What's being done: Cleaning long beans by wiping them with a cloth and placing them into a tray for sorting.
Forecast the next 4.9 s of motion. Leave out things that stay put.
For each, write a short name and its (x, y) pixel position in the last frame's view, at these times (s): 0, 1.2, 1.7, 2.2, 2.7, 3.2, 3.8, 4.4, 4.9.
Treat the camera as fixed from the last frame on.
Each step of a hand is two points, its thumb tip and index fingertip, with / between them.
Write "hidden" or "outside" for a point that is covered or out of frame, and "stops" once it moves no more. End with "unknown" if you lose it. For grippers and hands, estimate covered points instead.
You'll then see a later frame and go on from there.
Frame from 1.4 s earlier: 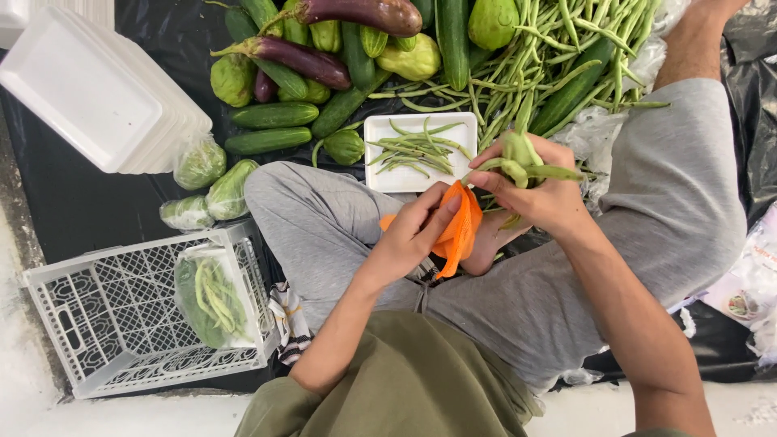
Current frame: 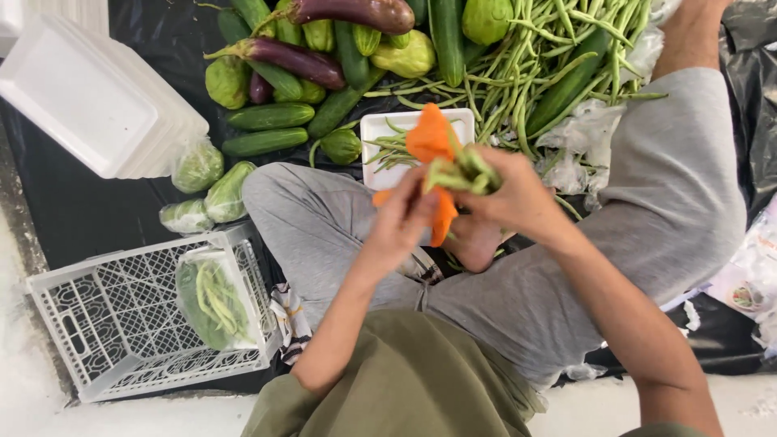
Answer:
orange cloth: (431, 170) (415, 273) (415, 273) (415, 273) (415, 273) (421, 275) (401, 168) (429, 228) (441, 233)
bunch of long beans: (466, 174) (533, 121) (495, 157) (480, 163) (499, 167) (504, 161) (493, 169) (474, 168) (569, 126)
left hand: (427, 194)/(437, 172) (425, 173)/(429, 158) (407, 168)/(433, 163) (421, 165)/(430, 167) (419, 173)/(439, 173) (437, 282)/(398, 268) (360, 181)/(379, 158) (431, 207)/(440, 171) (432, 208)/(454, 206)
right hand: (451, 198)/(459, 179) (491, 133)/(499, 121) (464, 161)/(459, 147) (455, 179)/(454, 175) (464, 173)/(453, 154) (476, 161)/(476, 158) (458, 182)/(462, 183) (453, 182)/(462, 189) (513, 116)/(516, 113)

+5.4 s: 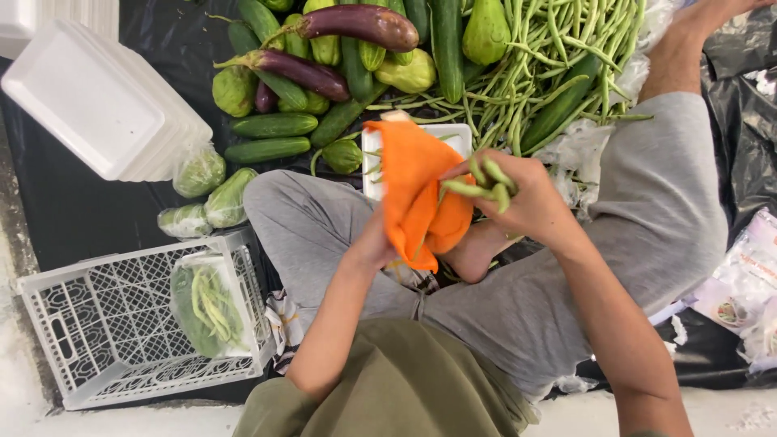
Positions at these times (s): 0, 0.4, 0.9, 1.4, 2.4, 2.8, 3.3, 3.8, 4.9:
orange cloth: (419, 192) (434, 235) (441, 206) (455, 206) (438, 223) (402, 184) (439, 227) (425, 196) (390, 178)
bunch of long beans: (488, 183) (469, 184) (459, 152) (475, 161) (522, 134) (478, 166) (506, 157) (520, 142) (555, 118)
left hand: (416, 199)/(437, 185) (431, 209)/(441, 182) (425, 187)/(437, 162) (436, 182)/(447, 156) (441, 211)/(458, 193) (424, 214)/(430, 186) (446, 213)/(463, 213) (412, 201)/(426, 186) (359, 173)/(397, 160)
right hand: (459, 187)/(452, 178) (460, 194)/(450, 183) (457, 172)/(430, 143) (473, 183)/(449, 134) (520, 153)/(501, 144) (490, 177)/(471, 169) (501, 172)/(479, 146) (505, 171)/(512, 152) (518, 153)/(529, 133)

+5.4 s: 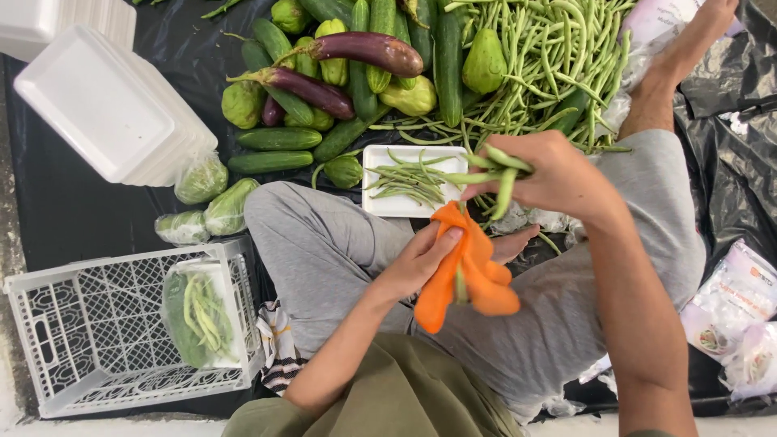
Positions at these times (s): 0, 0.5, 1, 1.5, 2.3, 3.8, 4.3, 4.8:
orange cloth: (464, 267) (427, 258) (413, 212) (414, 281) (398, 277) (342, 286) (357, 220) (440, 183)
bunch of long beans: (498, 174) (562, 139) (466, 190) (534, 142) (473, 168) (407, 193) (485, 179) (504, 176)
left hand: (447, 240)/(469, 233) (420, 240)/(426, 248) (412, 197)/(430, 175) (416, 243)/(437, 267) (381, 259)/(405, 256) (303, 247)/(322, 248) (320, 231)/(340, 216) (437, 210)/(442, 181)
right hand: (483, 190)/(484, 175) (525, 156)/(545, 148) (453, 210)/(453, 195) (494, 157)/(500, 153) (447, 194)/(463, 180) (410, 202)/(415, 201) (472, 146)/(457, 159) (509, 141)/(480, 161)

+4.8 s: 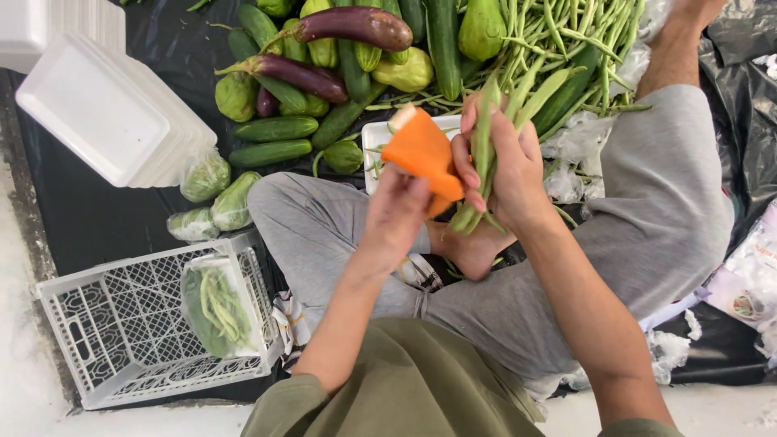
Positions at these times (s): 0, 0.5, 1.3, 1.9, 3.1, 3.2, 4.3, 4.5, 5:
orange cloth: (424, 158) (436, 162) (397, 172) (436, 216) (438, 209) (437, 213) (444, 220) (444, 217) (414, 183)
bunch of long beans: (490, 143) (498, 134) (442, 165) (484, 140) (568, 115) (593, 101) (526, 125) (560, 112) (520, 138)
left hand: (422, 187)/(426, 156) (447, 207)/(441, 202) (394, 172)/(399, 167) (419, 177)/(444, 181) (448, 211)/(467, 196) (437, 216)/(458, 197) (430, 184)/(458, 180) (430, 207)/(456, 218) (426, 210)/(412, 170)
right hand: (492, 104)/(463, 129) (486, 104)/(469, 110) (406, 151)/(420, 154) (428, 152)/(436, 146) (522, 92)/(518, 86) (559, 76)/(555, 64) (469, 115)/(465, 119) (523, 79)/(510, 89) (456, 144)/(455, 130)

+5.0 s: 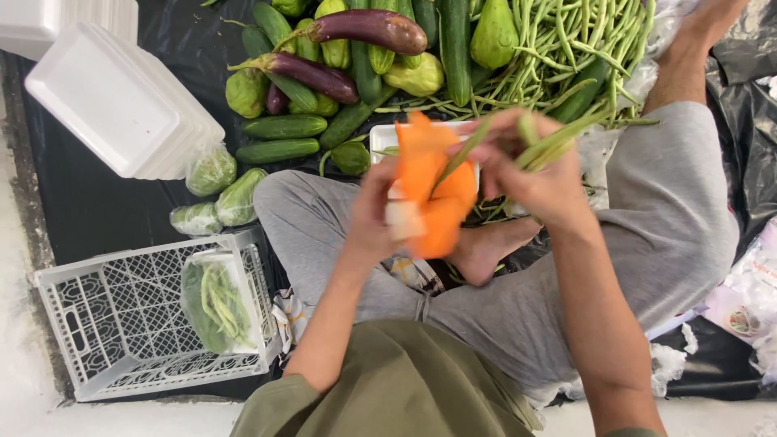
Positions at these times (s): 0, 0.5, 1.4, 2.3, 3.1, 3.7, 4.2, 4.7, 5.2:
orange cloth: (430, 186) (458, 219) (414, 164) (431, 214) (420, 256) (435, 251) (346, 301) (347, 280) (351, 264)
bunch of long beans: (538, 146) (525, 156) (509, 169) (483, 161) (574, 112) (527, 127) (433, 159) (421, 202) (428, 154)
single long bean: hidden hidden hidden hidden (491, 155) (426, 200) (426, 200) (405, 212) hidden
left hand: (440, 213)/(428, 173) (441, 191)/(467, 177) (445, 211)/(449, 148) (434, 192)/(440, 202) (436, 242)/(423, 265) (410, 228)/(416, 256) (320, 235)/(306, 275) (324, 235)/(326, 265) (328, 241)/(334, 254)
right hand: (474, 149)/(474, 135) (458, 166)/(463, 153) (450, 177)/(448, 170) (424, 177)/(438, 161) (508, 102)/(513, 88) (492, 105)/(480, 128) (424, 176)/(432, 181) (427, 209)/(422, 197) (434, 162)/(434, 147)

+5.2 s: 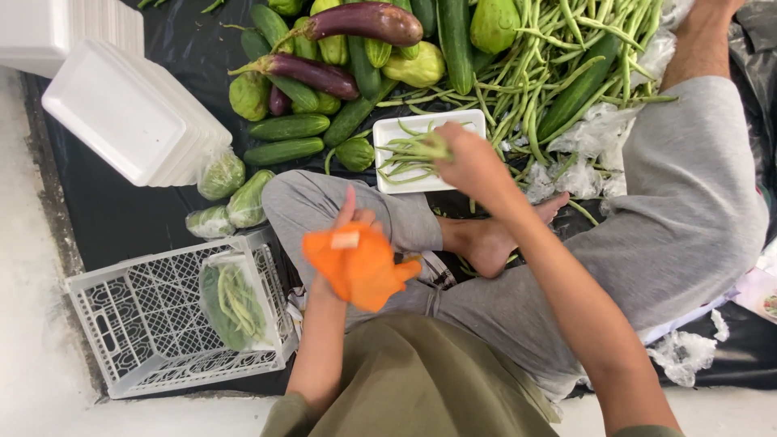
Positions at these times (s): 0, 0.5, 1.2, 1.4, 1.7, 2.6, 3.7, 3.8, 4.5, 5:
orange cloth: (359, 263) (365, 184) (419, 197) (433, 203) (431, 208) (418, 181) (453, 212) (456, 223) (417, 181) (423, 208)
bunch of long beans: (431, 148) (493, 146) (480, 143) (489, 148) (466, 151) (459, 155) (499, 143) (563, 108) (464, 165) (485, 151)
left hand: (335, 242)/(342, 255) (377, 216)/(382, 218) (442, 190)/(424, 178) (441, 190)/(412, 150) (436, 193)/(431, 155) (394, 172)/(421, 157) (434, 186)/(449, 194) (438, 201)/(448, 209) (423, 203)/(389, 164) (404, 182)/(419, 187)
right hand: (438, 155)/(437, 141) (469, 106)/(428, 132) (467, 109)/(450, 148) (474, 116)/(459, 153) (421, 148)/(432, 171) (416, 167)/(423, 157) (480, 133)/(489, 144) (534, 95)/(527, 108) (443, 172)/(445, 188) (440, 173)/(435, 160)

